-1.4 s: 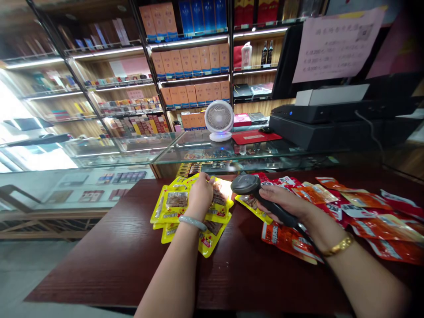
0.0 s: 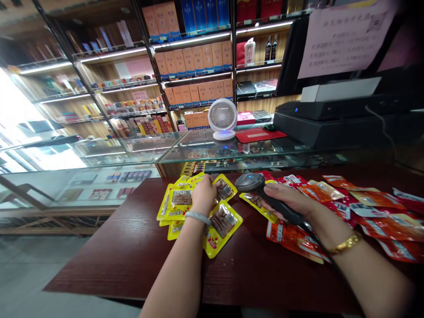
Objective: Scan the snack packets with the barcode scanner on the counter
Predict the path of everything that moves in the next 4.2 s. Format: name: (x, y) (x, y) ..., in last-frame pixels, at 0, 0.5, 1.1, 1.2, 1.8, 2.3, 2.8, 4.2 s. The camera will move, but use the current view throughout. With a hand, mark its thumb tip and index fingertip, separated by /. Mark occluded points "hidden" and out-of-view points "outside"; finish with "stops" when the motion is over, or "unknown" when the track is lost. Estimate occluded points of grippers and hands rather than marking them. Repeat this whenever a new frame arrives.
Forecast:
black handheld barcode scanner: (264, 193) (264, 193) (265, 191) (263, 191) (268, 183) (272, 181) (268, 186) (266, 188)
yellow snack packet: (223, 188) (225, 185) (226, 185) (225, 185) (228, 182) (264, 214) stops
yellow snack packet: (221, 227) (221, 227) (221, 227) (221, 227) (221, 227) (221, 227) (229, 227) (239, 188)
left hand: (218, 184)/(213, 184) (217, 179)/(214, 180) (219, 178)/(214, 179) (219, 177)/(214, 179) (221, 175)/(216, 176) (239, 204)/(236, 195) (234, 222)/(228, 208) (238, 180)/(237, 179)
right hand: (263, 188)/(267, 201) (264, 189)/(267, 199) (261, 190)/(260, 194) (260, 193)/(257, 194) (268, 185)/(268, 191) (273, 181)/(274, 192) (268, 186)/(269, 193) (269, 188)/(267, 194)

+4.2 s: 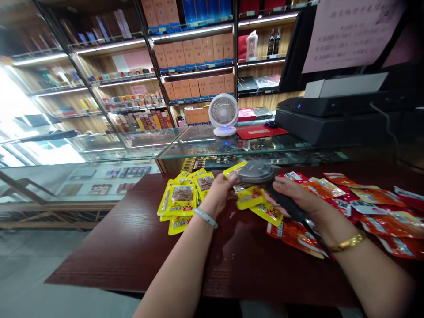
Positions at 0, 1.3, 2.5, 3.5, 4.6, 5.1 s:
black handheld barcode scanner: (268, 184) (270, 182) (267, 185) (265, 189) (261, 193) (263, 193)
yellow snack packet: (242, 183) (255, 195) (255, 195) (255, 195) hidden hidden
yellow snack packet: (205, 184) (225, 178) (257, 193) (257, 193) hidden hidden
yellow snack packet: hidden (199, 177) (213, 182) (226, 188) hidden (247, 179)
left hand: (240, 176)/(238, 175) (218, 181)/(214, 179) (227, 191)/(216, 180) (226, 188)/(213, 172) unknown
right hand: (271, 184)/(269, 190) (268, 180)/(272, 189) (267, 184)/(269, 193) (263, 187)/(259, 189) (261, 191)/(257, 196) (263, 192)/(261, 199)

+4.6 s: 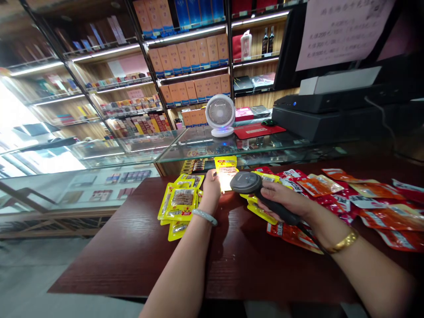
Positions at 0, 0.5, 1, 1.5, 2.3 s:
black handheld barcode scanner: (260, 193) (261, 193) (255, 199) (251, 201) (262, 202)
yellow snack packet: hidden (245, 180) (249, 171) (249, 171) hidden
yellow snack packet: (181, 201) (181, 201) (179, 201) (187, 201) (245, 179)
right hand: (259, 190)/(256, 195) (261, 192)/(260, 198) (253, 198)/(251, 204) (247, 198)/(245, 204) (260, 199)/(259, 207)

